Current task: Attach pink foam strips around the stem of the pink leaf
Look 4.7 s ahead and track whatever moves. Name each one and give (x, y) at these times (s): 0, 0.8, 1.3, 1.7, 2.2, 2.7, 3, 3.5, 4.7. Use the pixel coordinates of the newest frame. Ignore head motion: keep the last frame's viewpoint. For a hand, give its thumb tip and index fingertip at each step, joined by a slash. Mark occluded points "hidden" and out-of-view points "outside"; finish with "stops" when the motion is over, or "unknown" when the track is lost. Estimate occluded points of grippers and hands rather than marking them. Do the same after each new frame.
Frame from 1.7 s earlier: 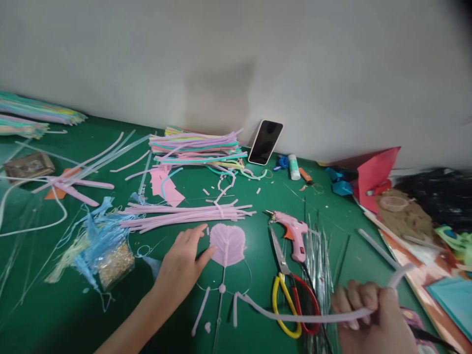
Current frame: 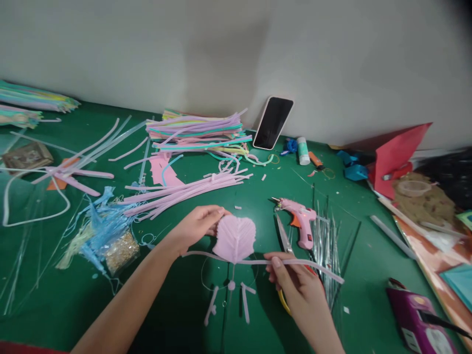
pink pipe-cleaner leaf on a wire stem: (235, 239) (215, 233) (236, 212) stops
long pink pipe cleaner: (264, 262) (318, 262) (287, 256) (286, 248) (275, 250) (274, 253) (271, 258) (258, 274) (241, 274)
left hand: (229, 211)/(232, 218) (224, 203)/(228, 190) (229, 234)/(229, 230) (231, 238)/(232, 237) (251, 259)/(249, 253) (253, 253)/(250, 249) (253, 246)/(255, 248) (254, 248)/(255, 252) (211, 226)/(211, 230)
right hand: (272, 259)/(264, 259) (328, 254)/(307, 259) (291, 250)/(284, 253) (288, 245)/(288, 232) (289, 255)/(290, 229) (289, 252)/(290, 247) (283, 245)/(280, 244) (265, 241)/(259, 242) (253, 232)/(249, 233)

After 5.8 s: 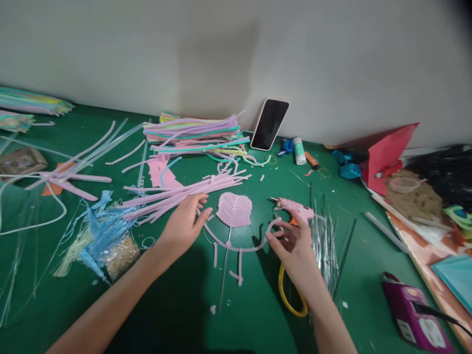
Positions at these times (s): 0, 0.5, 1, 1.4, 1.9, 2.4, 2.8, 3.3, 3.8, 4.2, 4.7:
long pink pipe cleaner: (243, 250) (245, 247) (241, 250) (238, 254) (237, 257) (242, 253) (240, 251) (239, 248) (242, 253) (245, 252) (246, 254)
left hand: (210, 211)/(210, 202) (211, 226)/(226, 222) (212, 247)/(219, 246) (203, 242)/(202, 246) (194, 242)/(204, 245) (194, 243)/(202, 246) (208, 235)/(210, 236) (214, 230)/(216, 230) (222, 236)/(225, 237) (218, 230)/(221, 233) (216, 229)/(218, 230)
right hand: (268, 233)/(284, 213) (256, 236)/(255, 240) (254, 237)/(253, 239) (249, 250)/(247, 242) (249, 254)/(252, 261) (249, 253)/(251, 258) (249, 253)/(245, 251) (253, 244)/(245, 242) (254, 237)/(248, 238) (248, 239)/(241, 232) (249, 253)/(248, 259)

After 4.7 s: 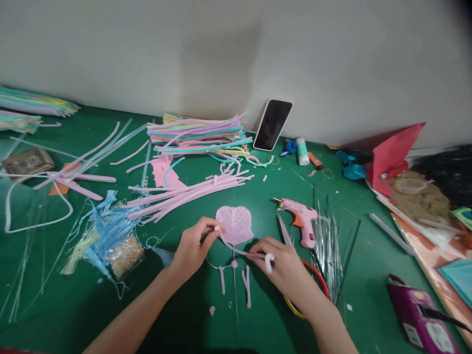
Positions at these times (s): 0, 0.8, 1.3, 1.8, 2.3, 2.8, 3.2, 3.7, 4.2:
pink pipe-cleaner leaf on a wire stem: (234, 224) (234, 224) (234, 224) (234, 224) (231, 220) (231, 217) stops
long pink pipe cleaner: (249, 255) (254, 245) (255, 246) (249, 251) (253, 256) (250, 260) (259, 267) (248, 268) (233, 262)
left hand: (219, 229)/(221, 230) (223, 242)/(222, 239) (206, 243)/(204, 244) (213, 243)/(216, 238) (217, 235)/(223, 237) (229, 235)/(230, 238) (228, 235)/(229, 236) (226, 240)/(226, 242) (228, 236)/(227, 240)
right hand: (252, 253)/(251, 259) (248, 245)/(238, 242) (246, 246)/(239, 245) (238, 243)/(227, 241) (237, 243)/(229, 242) (238, 240)/(234, 240) (240, 241)/(234, 242) (240, 237)/(238, 239) (236, 237)/(234, 239)

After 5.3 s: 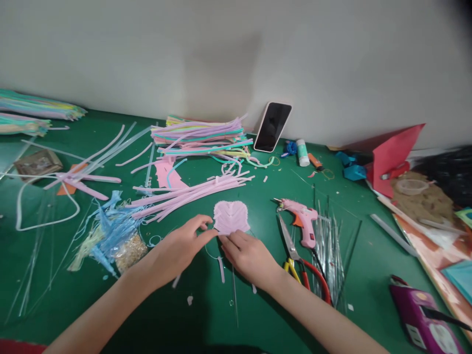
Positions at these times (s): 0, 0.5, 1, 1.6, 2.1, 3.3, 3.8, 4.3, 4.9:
pink pipe-cleaner leaf on a wire stem: (232, 217) (232, 216) (230, 216) (228, 215) (229, 211) (223, 216) (216, 218) (214, 216) (219, 228)
long pink pipe cleaner: (210, 236) (213, 230) (216, 232) (213, 230) (227, 233) (224, 241) (224, 243) (222, 242) (181, 276)
left hand: (197, 239)/(216, 237) (209, 226)/(218, 228) (203, 231)/(209, 235) (200, 230)/(204, 229) (222, 232)/(219, 235) (214, 235)/(219, 239) (216, 239)/(216, 239) (216, 237)/(218, 232) (210, 229)/(205, 209)
right hand: (225, 246)/(220, 240) (226, 241)/(223, 242) (240, 231)/(241, 235) (243, 234)/(241, 239) (229, 238)/(226, 236) (240, 241)/(241, 248) (237, 244)/(236, 246) (236, 241)/(234, 242) (237, 244)/(236, 246)

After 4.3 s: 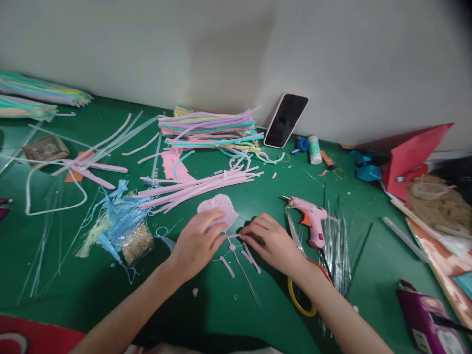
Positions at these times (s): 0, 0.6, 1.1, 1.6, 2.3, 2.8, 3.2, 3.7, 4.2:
pink pipe-cleaner leaf on a wire stem: (221, 210) (226, 222) (228, 223) (235, 225) (250, 220) (249, 219) (245, 211) (248, 212) (248, 212)
long pink pipe cleaner: (229, 237) (187, 268) (188, 267) (190, 266) (222, 238) (211, 218) (206, 219) (209, 222) (224, 222)
long pink pipe cleaner: hidden hidden hidden hidden hidden hidden hidden (209, 186) (327, 234)
left hand: (222, 232)/(225, 226) (217, 223)/(212, 203) (221, 232)/(215, 208) (223, 225)/(225, 208) (217, 239)/(216, 240) (203, 214)/(206, 215) (191, 183)/(196, 181) (209, 188)/(208, 190) (223, 231)/(225, 236)
right hand: (243, 236)/(240, 237) (244, 239)/(242, 242) (237, 250)/(233, 250) (246, 243)/(239, 240) (250, 241)/(244, 236) (245, 240)/(238, 237) (240, 229)/(234, 228) (245, 233)/(241, 225) (301, 230)/(289, 227)

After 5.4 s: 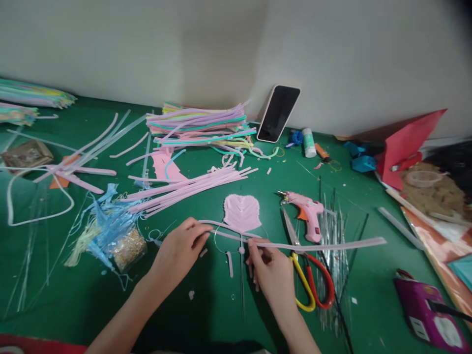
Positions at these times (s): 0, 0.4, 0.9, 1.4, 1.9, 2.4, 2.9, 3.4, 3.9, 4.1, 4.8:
pink pipe-cleaner leaf on a wire stem: (242, 213) (242, 213) (242, 213) (242, 213) (241, 220) (241, 215) (245, 214) (241, 214) (230, 212) stops
long pink pipe cleaner: (214, 222) (214, 222) (214, 222) (214, 222) (223, 231) (216, 229) (216, 224) (219, 225) stops
long pink pipe cleaner: (295, 247) (291, 241) (271, 228) (266, 226) (277, 239) (282, 233) (300, 236) (298, 236) (259, 239) (252, 237) (245, 234)
left hand: (208, 232)/(214, 231) (216, 236)/(219, 237) (212, 235)/(220, 232) (216, 239)/(214, 243) (223, 244)/(221, 252) (230, 248)/(229, 253) (227, 243)/(231, 244) (224, 238)/(225, 244) (210, 231)/(212, 233) (206, 230)/(206, 232) (215, 232)/(219, 232)
right hand: (250, 240)/(247, 242) (259, 240)/(258, 246) (261, 233)/(265, 241) (257, 223)/(263, 239) (268, 237)/(269, 241) (243, 244)/(242, 245) (245, 242)/(244, 245) (253, 240)/(259, 227) (264, 239)/(257, 237) (258, 241)/(252, 235) (252, 236)/(247, 234)

